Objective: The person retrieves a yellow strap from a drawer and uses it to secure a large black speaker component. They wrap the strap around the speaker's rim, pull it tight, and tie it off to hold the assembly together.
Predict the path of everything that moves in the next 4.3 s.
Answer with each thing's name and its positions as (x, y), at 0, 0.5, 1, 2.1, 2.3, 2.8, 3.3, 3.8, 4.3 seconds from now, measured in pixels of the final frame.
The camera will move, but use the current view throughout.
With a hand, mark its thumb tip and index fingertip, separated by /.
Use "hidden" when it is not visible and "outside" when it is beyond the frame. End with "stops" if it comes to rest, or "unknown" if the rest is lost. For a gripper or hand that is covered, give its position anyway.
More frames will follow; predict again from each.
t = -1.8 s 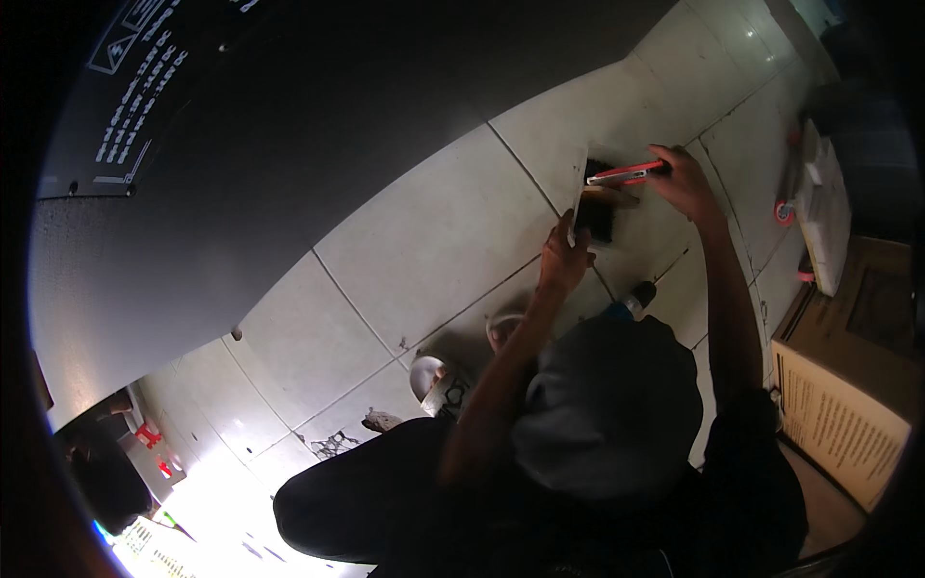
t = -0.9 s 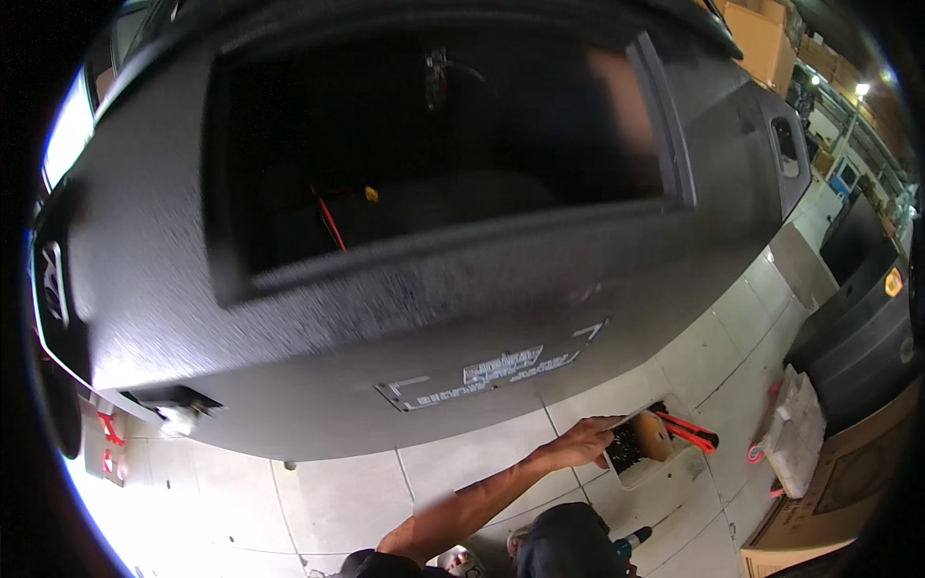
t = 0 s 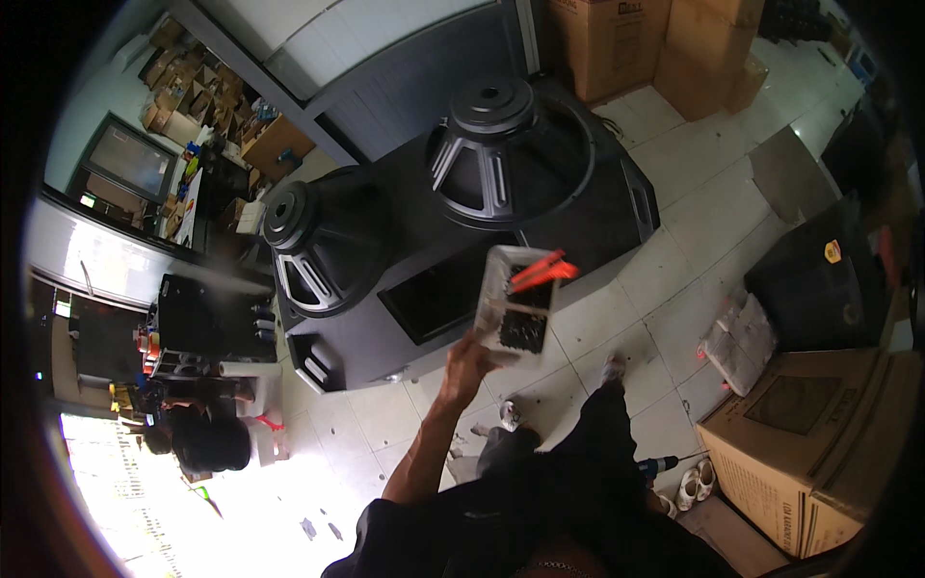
clear plastic box of screws: (517, 305) (421, 233) (438, 300) (475, 284) (460, 295) (450, 268) stops
red utility knife: (541, 272) (417, 198) (457, 283) (489, 284) (477, 294) (457, 268) stops
blue cordless drill: (650, 471) (714, 397) (687, 385) (687, 468) (681, 431) (598, 386) (527, 330) (522, 297) (520, 287)
left hand: (484, 346)/(492, 322) (415, 276)/(416, 259) (426, 336)/(435, 329) (466, 292)/(462, 291) (446, 304)/(440, 303) (511, 347)/(518, 347) (470, 306)/(465, 302) (449, 311)/(452, 310) (453, 335)/(449, 326)
right hand: (645, 492)/(652, 490) (702, 420)/(710, 420) (690, 419)/(701, 417) (661, 499)/(685, 491) (673, 472)/(696, 452) (628, 423)/(628, 391) (551, 338)/(552, 327) (532, 305)/(534, 303) (508, 300)/(511, 290)

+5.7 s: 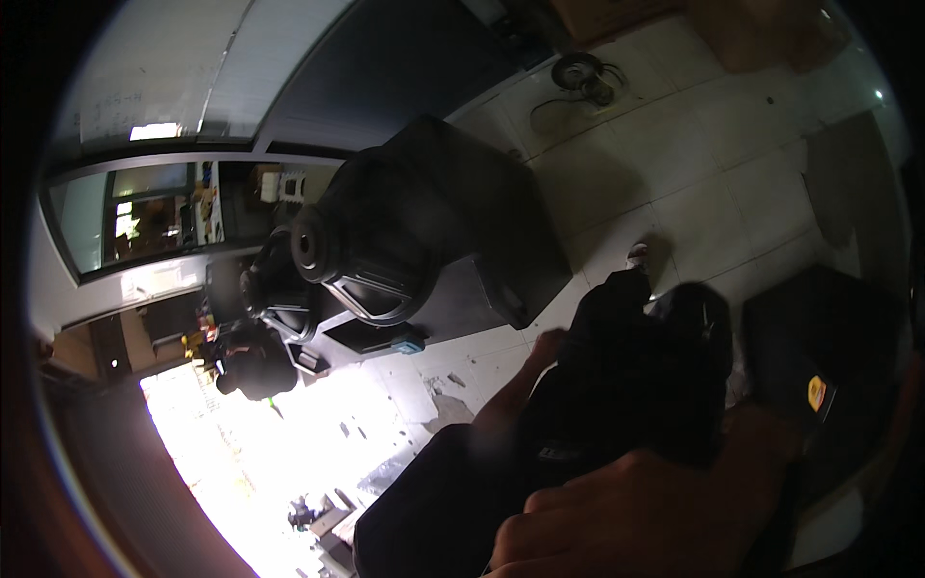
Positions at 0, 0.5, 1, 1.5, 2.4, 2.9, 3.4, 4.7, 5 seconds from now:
left hand: (565, 344)/(570, 337) (589, 325)/(593, 325) (537, 246)/(549, 251) (640, 253)/(649, 262) (652, 184)/(662, 198) (644, 173)/(655, 187) (638, 170)/(652, 181) (614, 197)/(624, 206) (626, 266)/(637, 271)

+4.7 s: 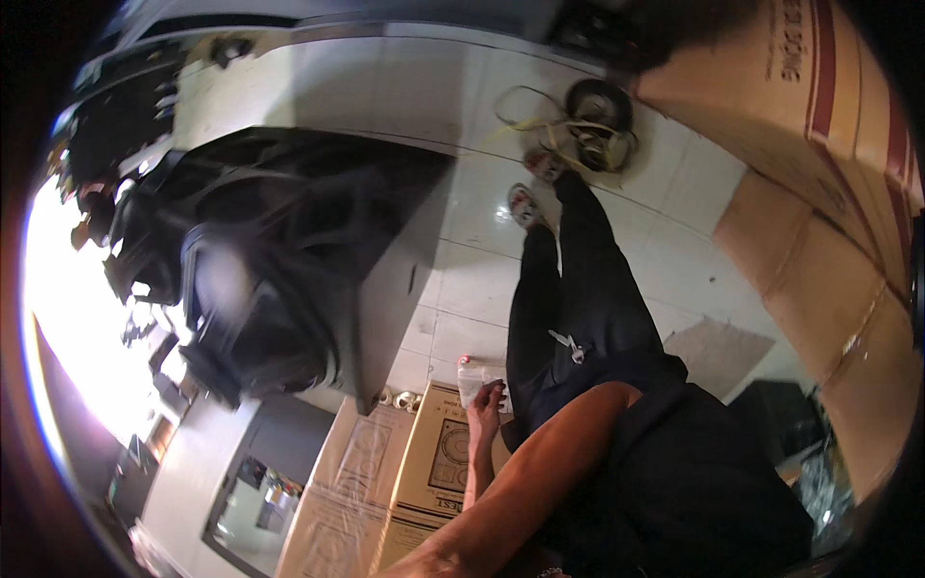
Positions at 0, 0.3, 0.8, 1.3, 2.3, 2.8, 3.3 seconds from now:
long yellow and black foam strip: (556, 127) (556, 127) (550, 136) (579, 319) (537, 547) outside (504, 572)
left hand: (498, 386)/(501, 382) (474, 386)/(480, 384) (493, 406)/(494, 404) (564, 335)/(555, 306) (556, 533)/(515, 534) outside (388, 509)/(391, 510)
right hand: (356, 573)/(343, 566) (466, 237)/(464, 237) (540, 155)/(548, 152) (562, 333)/(559, 327) (561, 558)/(534, 544) (644, 529)/(624, 542) unknown

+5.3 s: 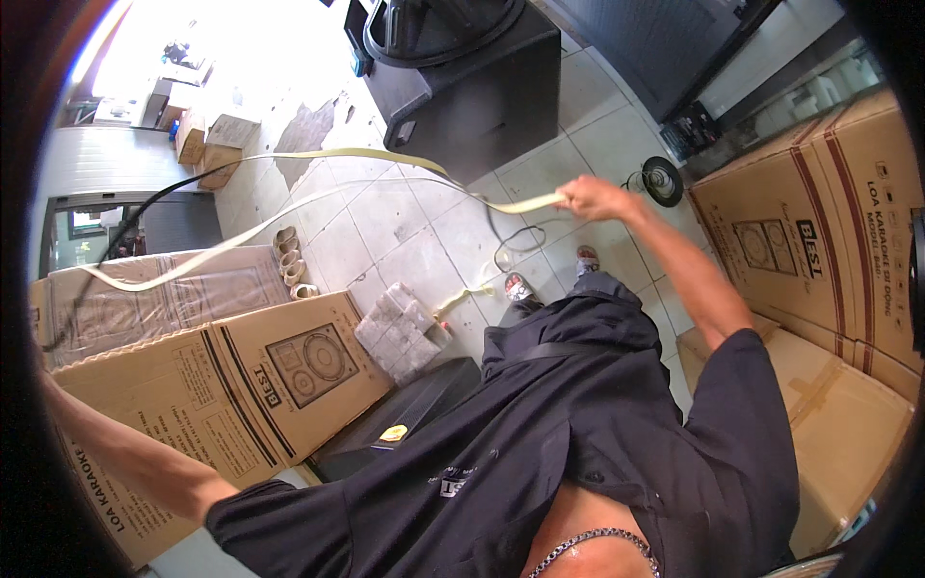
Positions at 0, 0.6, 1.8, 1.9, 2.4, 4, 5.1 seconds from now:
long yellow and black foam strip: (361, 153) (381, 113) (547, 155) (480, 137) (505, 139) (566, 105) (525, 158)
right hand: (548, 212)/(554, 207) (572, 133)/(583, 130) (568, 189)/(556, 170) (589, 175)/(551, 120) (526, 144)/(544, 155) (834, 111)/(833, 72) (557, 166)/(568, 159)

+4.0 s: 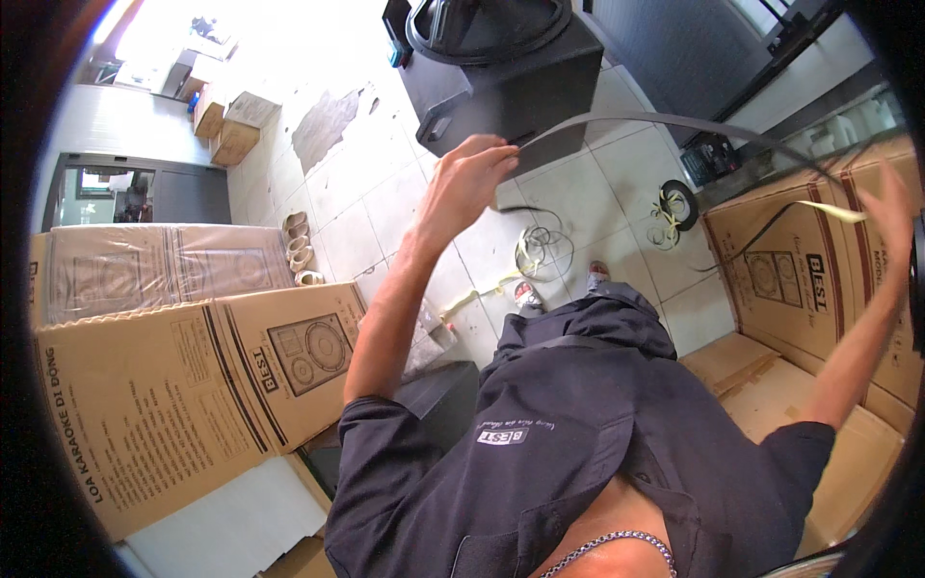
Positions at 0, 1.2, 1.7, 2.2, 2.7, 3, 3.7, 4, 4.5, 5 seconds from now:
long yellow and black foam strip: (636, 117) (596, 161) (653, 204) (513, 175) (628, 196) (673, 193) (603, 218) (628, 208) (713, 207) (691, 153)
left hand: (513, 160)/(512, 149) (586, 151)/(593, 115) (628, 221)/(621, 236) (462, 191)/(456, 197) (563, 212)/(561, 224) (553, 221)/(551, 226) (581, 200)/(575, 206) (629, 193)/(624, 181) (634, 220)/(641, 218) (513, 179)/(501, 180)
right hand: (870, 167)/(874, 132) (623, 175)/(632, 170) (689, 194)/(696, 195) (892, 186)/(899, 172) (702, 191)/(703, 189) (808, 179)/(812, 185) (638, 240)/(643, 234) (658, 217)/(662, 212) (792, 197)/(802, 196) (881, 188)/(879, 192)

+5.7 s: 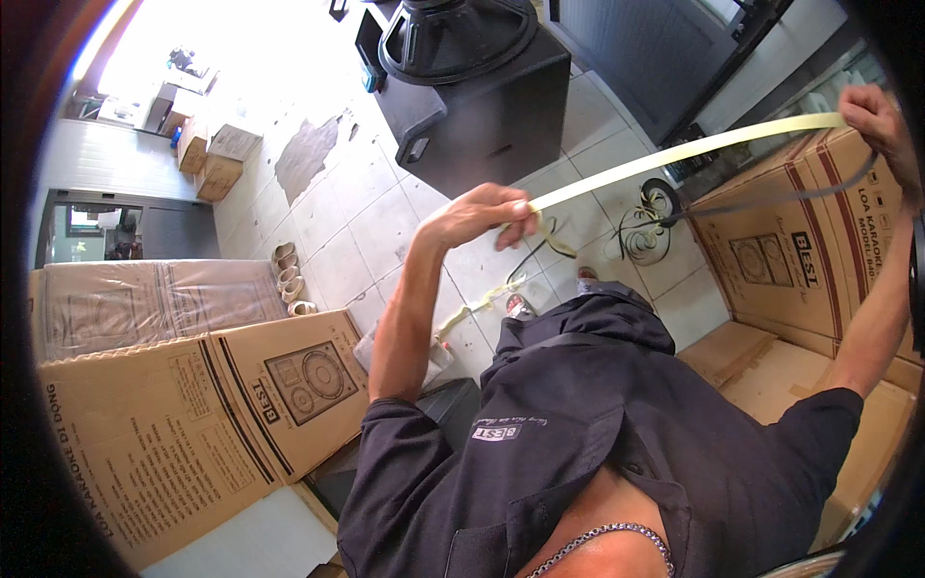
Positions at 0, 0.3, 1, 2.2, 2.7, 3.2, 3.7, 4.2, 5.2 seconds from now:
long yellow and black foam strip: (679, 152) (645, 178) (583, 235) (560, 191) (587, 129) (554, 34) outside outside outside
left hand: (529, 203)/(527, 235) (433, 225)/(433, 247) (511, 230)/(501, 225) (491, 205)/(494, 197) (466, 135)/(465, 126) (536, 37)/(541, 18) outside outside outside
right hand: (839, 106)/(853, 122) (880, 164)/(880, 170) (653, 189)/(652, 177) (796, 205)/(807, 177) (728, 153)/(719, 138) (590, 53)/(564, 31) outside outside outside

